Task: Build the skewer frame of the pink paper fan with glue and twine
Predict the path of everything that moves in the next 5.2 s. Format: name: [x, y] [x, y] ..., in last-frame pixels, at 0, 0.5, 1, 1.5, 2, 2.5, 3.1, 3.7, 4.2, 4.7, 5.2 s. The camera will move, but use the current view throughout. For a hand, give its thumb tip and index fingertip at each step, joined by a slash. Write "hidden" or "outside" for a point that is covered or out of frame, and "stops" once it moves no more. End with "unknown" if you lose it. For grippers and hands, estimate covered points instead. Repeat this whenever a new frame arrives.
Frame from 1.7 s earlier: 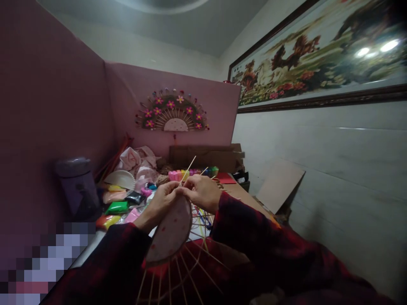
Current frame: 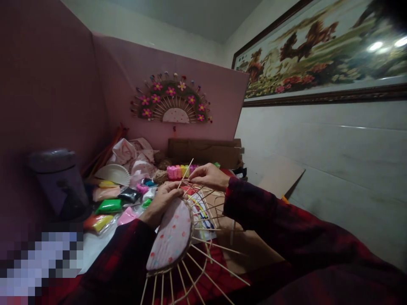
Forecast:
jute twine: [189, 180] [187, 181] [187, 182] [185, 182] [185, 182] [187, 178] [180, 175] [177, 172] [179, 165] [196, 190] [215, 218]
left hand: [186, 192]/[190, 186] [184, 193]/[187, 183] [184, 192]/[188, 183] [184, 191]/[188, 185] [183, 188]/[187, 182] [185, 190]/[187, 183] [186, 193]/[186, 186] [185, 196]/[186, 188] [184, 196]/[187, 188] [178, 193]/[178, 187] [178, 192]/[178, 185]
right hand: [191, 181]/[189, 183] [191, 182]/[191, 184] [192, 184]/[190, 185] [193, 185]/[187, 186] [193, 185]/[185, 184] [192, 181]/[186, 181] [183, 176]/[179, 176] [189, 168]/[186, 168] [186, 162]/[188, 162] unknown

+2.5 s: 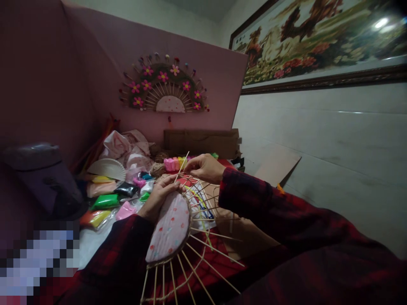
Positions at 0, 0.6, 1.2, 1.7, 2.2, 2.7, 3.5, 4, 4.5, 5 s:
floral hot glue gun: hidden hidden hidden hidden [237, 205] [246, 201] [236, 176] [192, 176] [189, 176] [188, 176]
jute twine: [183, 170] [176, 167] [170, 165] [173, 157] [193, 182] [214, 209] stops
left hand: [182, 182]/[184, 175] [184, 185]/[184, 178] [183, 188]/[184, 180] [182, 189]/[185, 180] [175, 186]/[175, 180] [175, 184]/[175, 177] [178, 187]/[177, 180] [182, 189]/[181, 183] stops
right hand: [189, 172]/[183, 173] [180, 168]/[176, 168] [186, 159]/[182, 160] [182, 153]/[185, 154] unknown

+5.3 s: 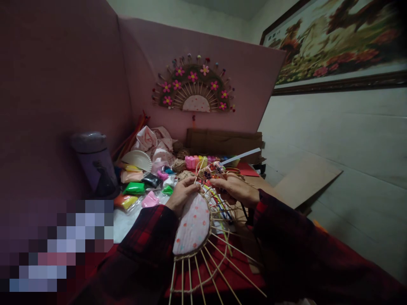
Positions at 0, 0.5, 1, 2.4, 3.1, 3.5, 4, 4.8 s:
floral hot glue gun: [216, 172] [216, 172] [216, 172] [237, 163] [265, 195] [255, 200] hidden hidden
jute twine: [240, 213] [240, 213] [240, 213] [240, 213] [240, 213] [218, 167] [190, 167] [195, 165]
right hand: [209, 180]/[219, 188] [209, 181]/[219, 188] [209, 181]/[217, 187] [232, 167]/[230, 173] [261, 199]/[263, 194] [222, 169]/[217, 167] [195, 173]/[194, 174] [203, 169]/[202, 170]

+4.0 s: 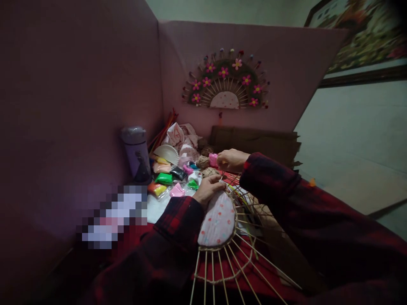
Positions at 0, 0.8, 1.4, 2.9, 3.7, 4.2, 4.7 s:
jute twine: [219, 162] [225, 161] [239, 149] [227, 163] [229, 165] [230, 168] [231, 170]
right hand: [221, 169]/[220, 170] [230, 165]/[229, 167] [241, 147]/[240, 150] [224, 169]/[223, 171] [227, 170]/[226, 173] stops

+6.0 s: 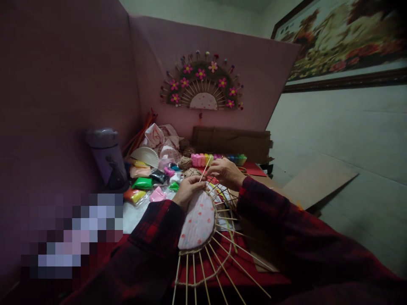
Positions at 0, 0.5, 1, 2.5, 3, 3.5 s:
pink paper fan with skewer frame: [200, 222] [200, 222] [201, 222] [196, 212] hidden hidden
jute twine: [206, 173] [205, 174] [205, 175] [230, 170] [227, 180] [225, 183]
left hand: [210, 183]/[208, 180] [209, 182]/[206, 181] [207, 182]/[205, 177] [192, 172]/[195, 172] unknown
right hand: [209, 174]/[206, 177] [210, 176]/[206, 178] [212, 177]/[205, 180] [233, 167]/[231, 168] [232, 177]/[229, 180] [228, 181]/[226, 185]

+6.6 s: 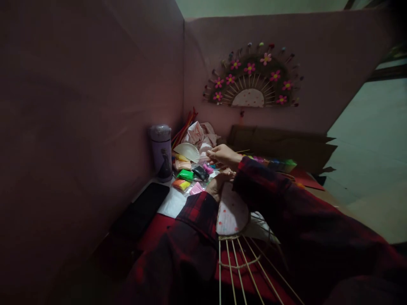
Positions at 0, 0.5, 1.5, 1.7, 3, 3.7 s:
pink paper fan with skewer frame: hidden [234, 211] [233, 210] [234, 210] [233, 209] [228, 200]
jute twine: [209, 153] [274, 178] [276, 193] [278, 193] [279, 190] [285, 188]
right hand: [205, 153]/[207, 159] [278, 173]/[274, 178] [278, 188]/[276, 195] [281, 187]/[279, 197] [281, 186]/[280, 200] [301, 177]/[293, 187]

